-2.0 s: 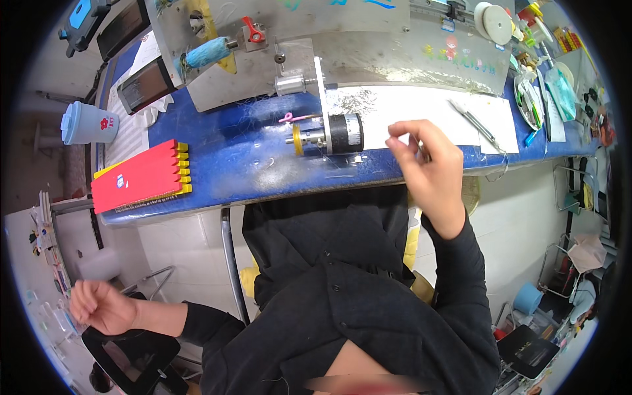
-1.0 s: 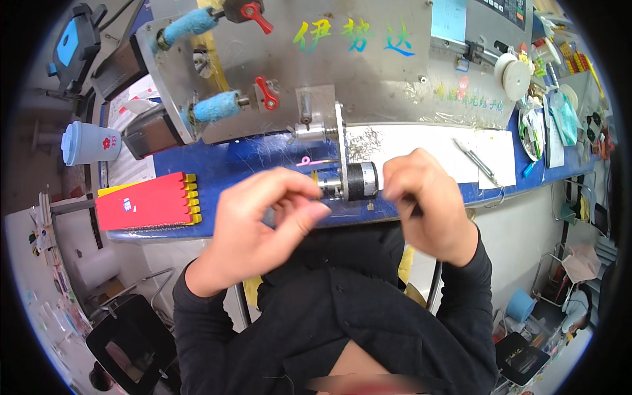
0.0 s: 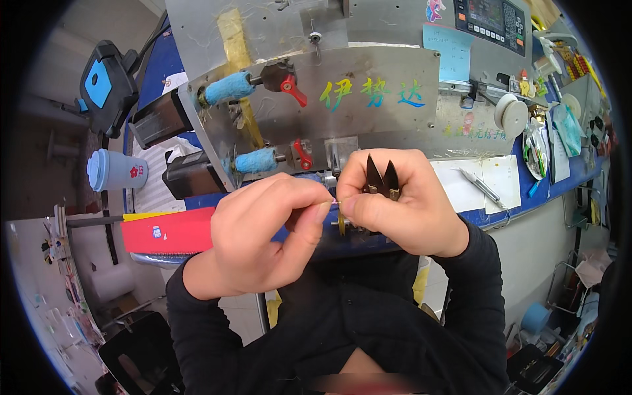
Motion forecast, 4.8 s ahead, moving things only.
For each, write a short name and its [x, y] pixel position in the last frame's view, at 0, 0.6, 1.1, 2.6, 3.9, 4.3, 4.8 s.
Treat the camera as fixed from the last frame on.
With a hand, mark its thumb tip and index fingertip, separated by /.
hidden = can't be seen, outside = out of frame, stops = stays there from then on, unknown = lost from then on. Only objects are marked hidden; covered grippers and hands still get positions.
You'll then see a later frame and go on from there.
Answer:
black thread snips: [381, 185] [405, 91] [350, 51] [370, 58] [374, 83] [363, 91] [373, 160]
small metal fishhook: [335, 202] [352, 108] [303, 74] [303, 73] hidden [307, 72] [307, 72]
left hand: [320, 204]/[322, 196] [278, 115]/[277, 78] [254, 93]/[269, 60] [264, 89]/[277, 71] [271, 116]/[267, 95] [229, 105]/[246, 67] [289, 114]/[280, 116]
right hand: [351, 210]/[352, 210] [375, 112]/[366, 122] [321, 68]/[315, 86] [310, 66]/[314, 69] [318, 81]/[309, 79] [322, 78]/[313, 67] [333, 109]/[320, 93]

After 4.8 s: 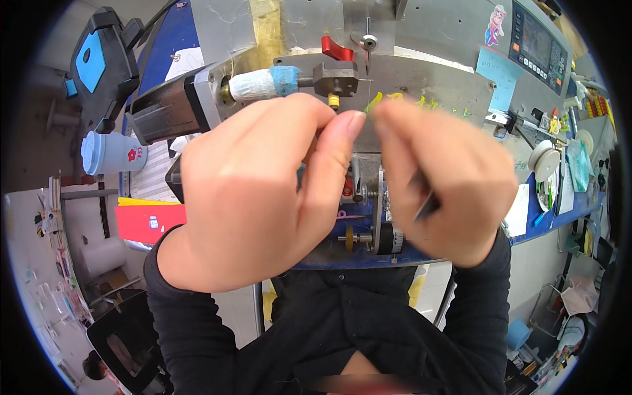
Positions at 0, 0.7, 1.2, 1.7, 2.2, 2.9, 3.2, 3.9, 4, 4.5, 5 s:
black thread snips: [426, 200] [443, 228] [447, 222] [432, 269] [433, 234] [431, 169] [408, 151] [392, 141] [392, 140] [388, 139] [407, 164]
red-lever clamp on blue spindle: [349, 184] [349, 184] [349, 184] [349, 184] [349, 184] [349, 184] [344, 180] [338, 175] stops
small metal fishhook: hidden hidden [428, 213] [409, 219] [372, 229] [385, 182] [363, 171] [352, 171] [352, 170] [352, 171] hidden
left hand: [335, 127]/[324, 127] [299, 134]/[336, 113] [234, 182]/[225, 152] [398, 257]/[394, 249] [351, 236]/[354, 229] [337, 225]/[350, 200] [302, 185]/[329, 149] [314, 197]/[319, 169] [331, 205]/[321, 180] [344, 196]/[327, 176] [321, 189]/[326, 175]
right hand: [386, 130]/[380, 112] [418, 193]/[419, 180] [438, 216]/[438, 209] [425, 250]/[421, 247] [386, 240]/[390, 237] [400, 186]/[402, 195] [376, 169]/[376, 182] [362, 161]/[367, 183] [362, 160]/[367, 182] [360, 160]/[369, 184] [352, 182]/[347, 172]

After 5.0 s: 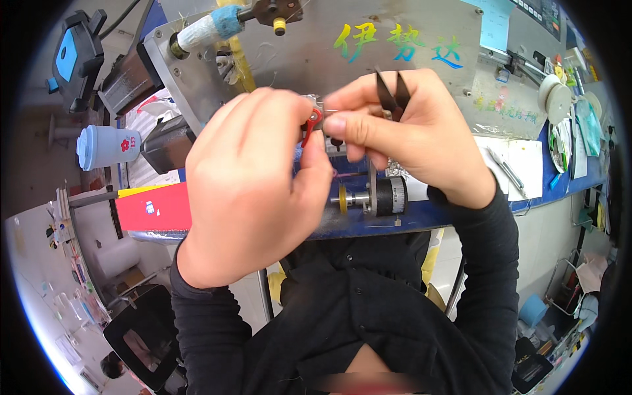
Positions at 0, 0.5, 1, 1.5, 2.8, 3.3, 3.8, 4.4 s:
black thread snips: [393, 101] [429, 143] [384, 184] [392, 144] [412, 244] [394, 262] [383, 184] [378, 37]
left hand: [298, 141]/[298, 121] [348, 184]/[342, 183] [264, 136]/[258, 113] [257, 134]/[262, 95] [298, 164]/[312, 148] [266, 132]/[250, 111] [210, 48]/[213, 10] [271, 55]/[266, 63]
right hand: [329, 126]/[327, 119] [365, 144]/[347, 122] [356, 125]/[347, 112] [354, 123]/[343, 113] [390, 210]/[379, 184] [370, 213]/[358, 203] [351, 164]/[343, 111] [354, 27]/[333, 34]

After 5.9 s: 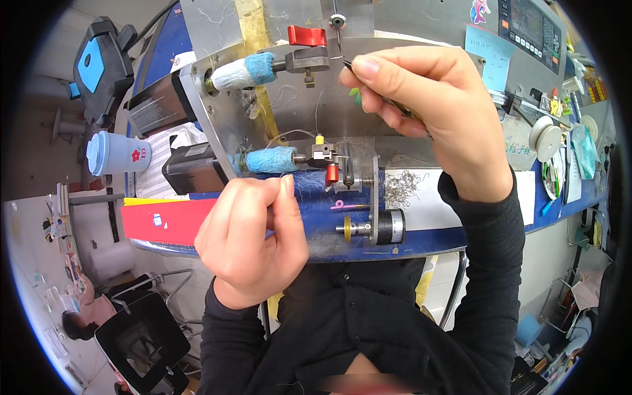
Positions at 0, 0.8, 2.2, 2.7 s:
black thread snips: [387, 97] [419, 185] [424, 236] [403, 267]
red-lever clamp on blue spindle: [323, 158] [324, 150] [317, 133] [317, 133]
left hand: [279, 184]/[275, 192] [285, 164]/[277, 147] [285, 186]/[281, 163] [332, 219]/[330, 210]
right hand: [360, 65]/[343, 80] [405, 195]/[402, 163] [407, 239]/[413, 224] [380, 260]/[377, 262]

